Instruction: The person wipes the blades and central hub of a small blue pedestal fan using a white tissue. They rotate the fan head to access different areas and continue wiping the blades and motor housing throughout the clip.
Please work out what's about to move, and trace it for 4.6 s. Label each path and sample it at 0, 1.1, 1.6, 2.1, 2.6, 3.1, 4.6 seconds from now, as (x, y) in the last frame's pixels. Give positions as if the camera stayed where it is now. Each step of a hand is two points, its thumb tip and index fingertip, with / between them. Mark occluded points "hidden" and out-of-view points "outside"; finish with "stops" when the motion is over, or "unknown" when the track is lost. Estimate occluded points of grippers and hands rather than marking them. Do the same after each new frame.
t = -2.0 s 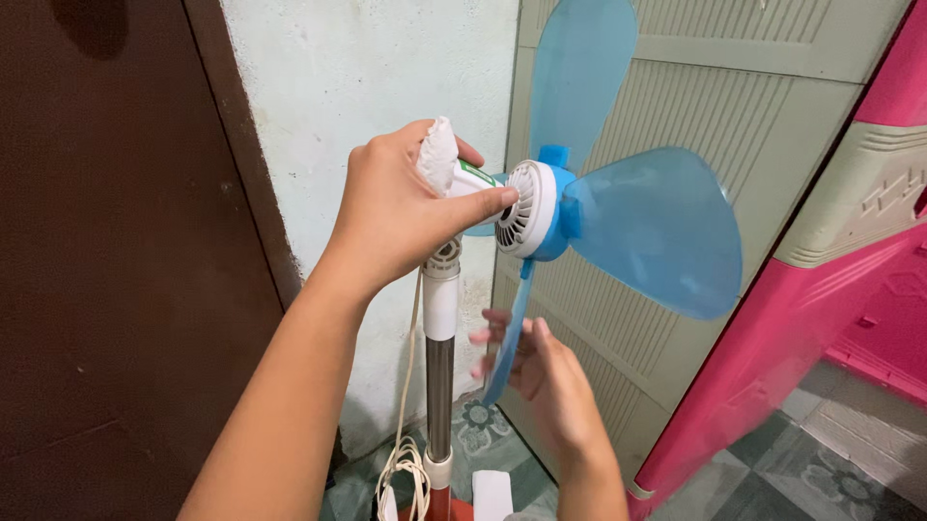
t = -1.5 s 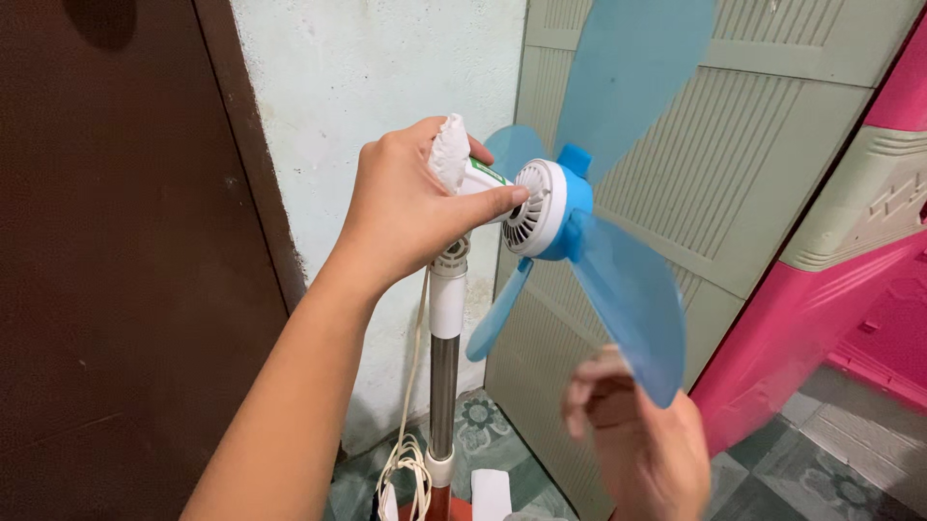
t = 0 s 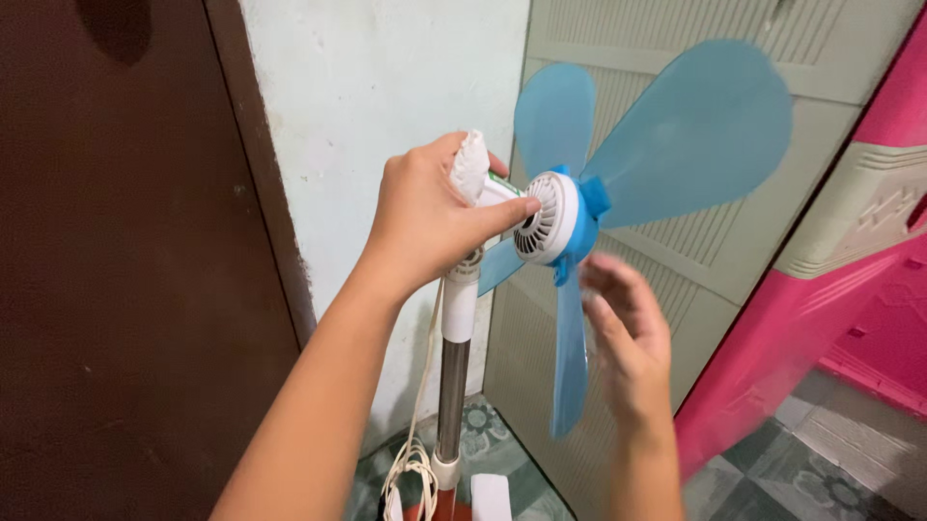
right hand: (598, 301)/(597, 262) (587, 197)/(554, 200) (607, 193)/(550, 203) (578, 294)/(585, 196) (572, 269)/(579, 178) (589, 218)/(553, 221) (565, 277)/(597, 196)

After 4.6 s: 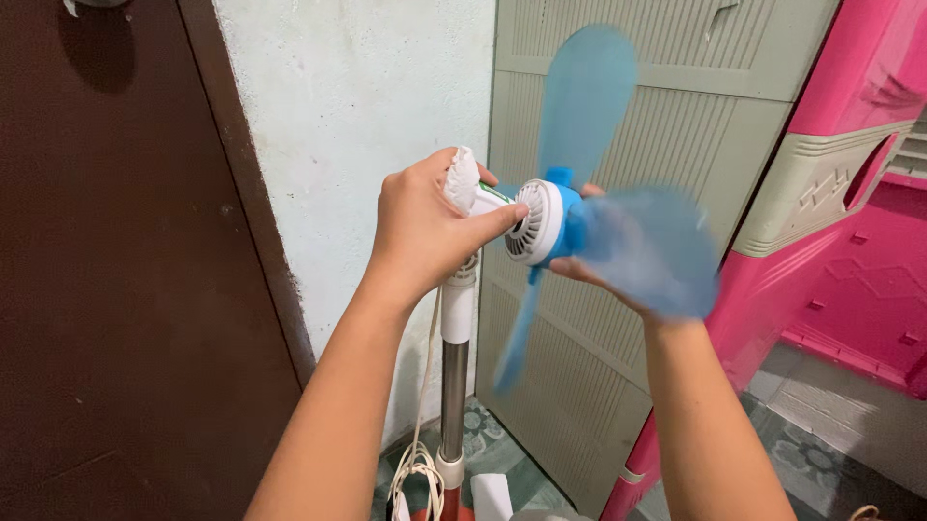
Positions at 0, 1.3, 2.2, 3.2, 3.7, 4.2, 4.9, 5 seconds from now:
right hand: (548, 272)/(570, 197) (524, 274)/(570, 191) (572, 228)/(539, 221) (678, 225)/(583, 269) (656, 153)/(563, 172) (563, 208)/(539, 221) (664, 264)/(597, 281) (676, 239)/(595, 258)

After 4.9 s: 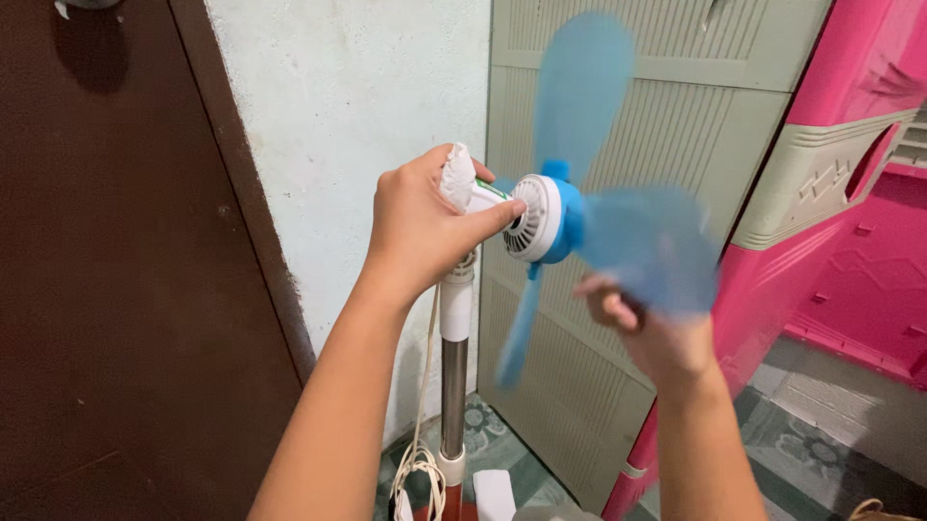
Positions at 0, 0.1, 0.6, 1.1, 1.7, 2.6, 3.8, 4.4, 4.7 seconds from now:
white tissue: (458, 177) (458, 175) (457, 180) (457, 177) (360, 195) (507, 344) (527, 302) (585, 299) (587, 302)
left hand: (519, 211)/(483, 187) (519, 210)/(483, 186) (519, 212)/(482, 188) (518, 211)/(482, 185) (402, 164)/(411, 161) (468, 343)/(445, 300) (468, 336)/(451, 285) (459, 306)/(391, 243) (489, 250)/(509, 128)
right hand: (665, 257)/(598, 276) (678, 232)/(595, 253) (629, 135)/(553, 158) (560, 236)/(513, 269) (585, 275)/(545, 284) (517, 360)/(520, 332) (548, 307)/(522, 290) (597, 300)/(573, 288) (607, 300)/(584, 296)

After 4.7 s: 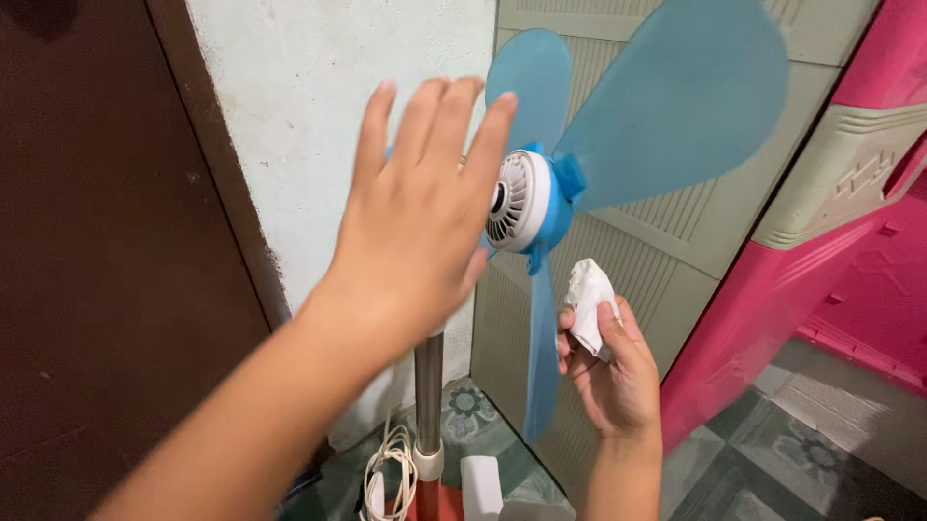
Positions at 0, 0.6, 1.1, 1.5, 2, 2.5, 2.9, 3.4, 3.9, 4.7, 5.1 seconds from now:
blue and white pedestal fan: (523, 201) (540, 202) (538, 199) (537, 192) (527, 167) (520, 157) (528, 153) (528, 153) (528, 153) (492, 147) (491, 150)
white tissue: (589, 305) (583, 310) (552, 318) (543, 321) (544, 322) (543, 324) (547, 325) (670, 316) (624, 308) (554, 349) (548, 350)
left hand: (475, 245)/(500, 95) (496, 268)/(511, 161) (509, 260)/(496, 156) (512, 257)/(492, 145) (533, 228)/(477, 132) (533, 220)/(467, 119) (500, 242)/(441, 121) (439, 359)/(366, 312) (609, 401)/(548, 288) (546, 384)/(528, 345) (537, 377)/(526, 347)
right hand: (612, 305)/(586, 298) (600, 308)/(577, 307) (574, 321)/(552, 315) (566, 321)/(544, 315) (560, 317)/(537, 316) (558, 321)/(542, 323) (568, 321)/(544, 306) (678, 322)/(674, 313) (621, 352)/(636, 316) (552, 376)/(539, 348) (573, 388)/(544, 347)

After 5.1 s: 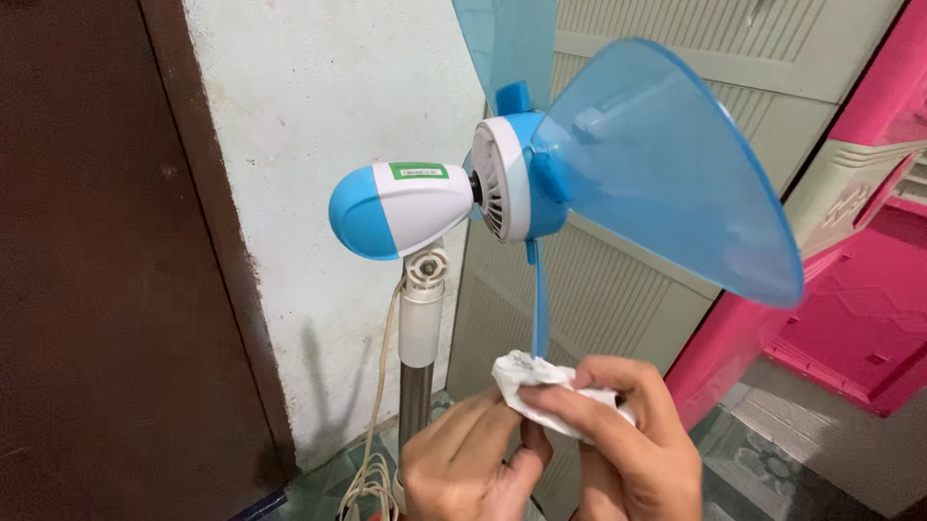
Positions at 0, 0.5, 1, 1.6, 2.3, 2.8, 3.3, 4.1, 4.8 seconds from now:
white tissue: (547, 391) (546, 386) (580, 323) (563, 330) (554, 370) (513, 323) (522, 394) (534, 403) (527, 367)
left hand: (536, 420)/(527, 390) (531, 422)/(522, 385) (537, 414)/(528, 378) (536, 415)/(529, 373) (531, 409)/(521, 375) (539, 414)/(524, 384) (530, 406)/(521, 369) (535, 410)/(522, 384) (536, 414)/(529, 383)
right hand: (572, 430)/(547, 390) (575, 413)/(549, 383) (585, 367)/(589, 329) (572, 377)/(565, 335) (574, 409)/(557, 367) (539, 340)/(520, 320) (538, 394)/(512, 385) (551, 397)/(522, 394) (557, 374)/(523, 351)

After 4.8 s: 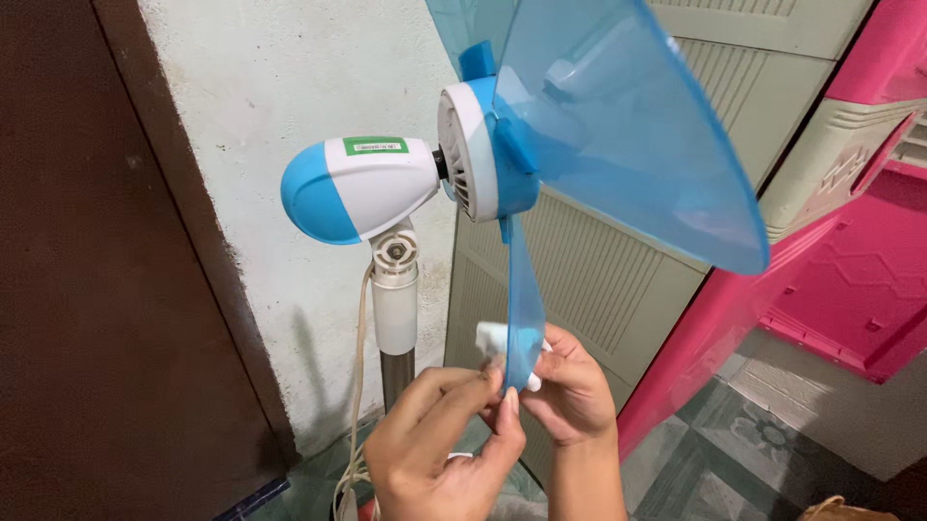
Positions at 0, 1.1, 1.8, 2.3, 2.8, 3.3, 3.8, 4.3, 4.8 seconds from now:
blue and white pedestal fan: (469, 152) (449, 144) (453, 147) (463, 151) (460, 154) (468, 156) (473, 158) stops
white tissue: (507, 349) (534, 376) (545, 394) (551, 350) (552, 376) (554, 388) (557, 357) (552, 413) (560, 349)
left hand: (508, 396)/(498, 365) (502, 391)/(480, 379) (499, 393)/(479, 385) (506, 399)/(487, 387) (505, 400)/(486, 390) stops
right hand: (537, 356)/(504, 333) (515, 392)/(528, 348) (537, 405)/(526, 374) (538, 359)/(540, 332) (542, 386)/(538, 359) (540, 397)/(533, 367) (540, 356)/(542, 327) (543, 416)/(533, 387) (548, 348)/(549, 321)

